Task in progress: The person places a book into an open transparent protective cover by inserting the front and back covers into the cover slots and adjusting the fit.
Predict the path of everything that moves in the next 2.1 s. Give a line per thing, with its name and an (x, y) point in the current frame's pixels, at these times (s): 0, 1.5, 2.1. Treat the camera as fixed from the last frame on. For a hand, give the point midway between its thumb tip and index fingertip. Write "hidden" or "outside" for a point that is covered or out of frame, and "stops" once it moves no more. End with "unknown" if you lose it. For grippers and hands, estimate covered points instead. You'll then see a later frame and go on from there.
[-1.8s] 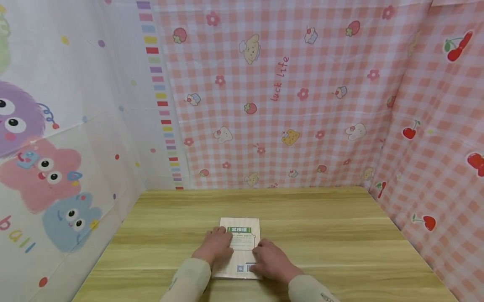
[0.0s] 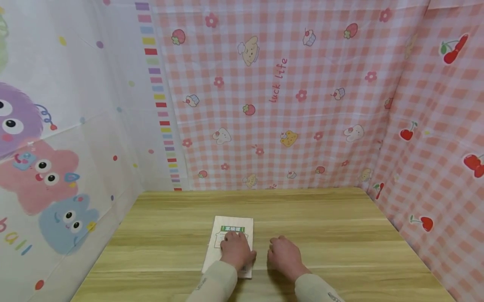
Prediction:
cream and green paperback book: (231, 245) (252, 220) (255, 225)
left hand: (246, 239) (244, 203) (238, 206)
right hand: (269, 244) (263, 229) (276, 222)

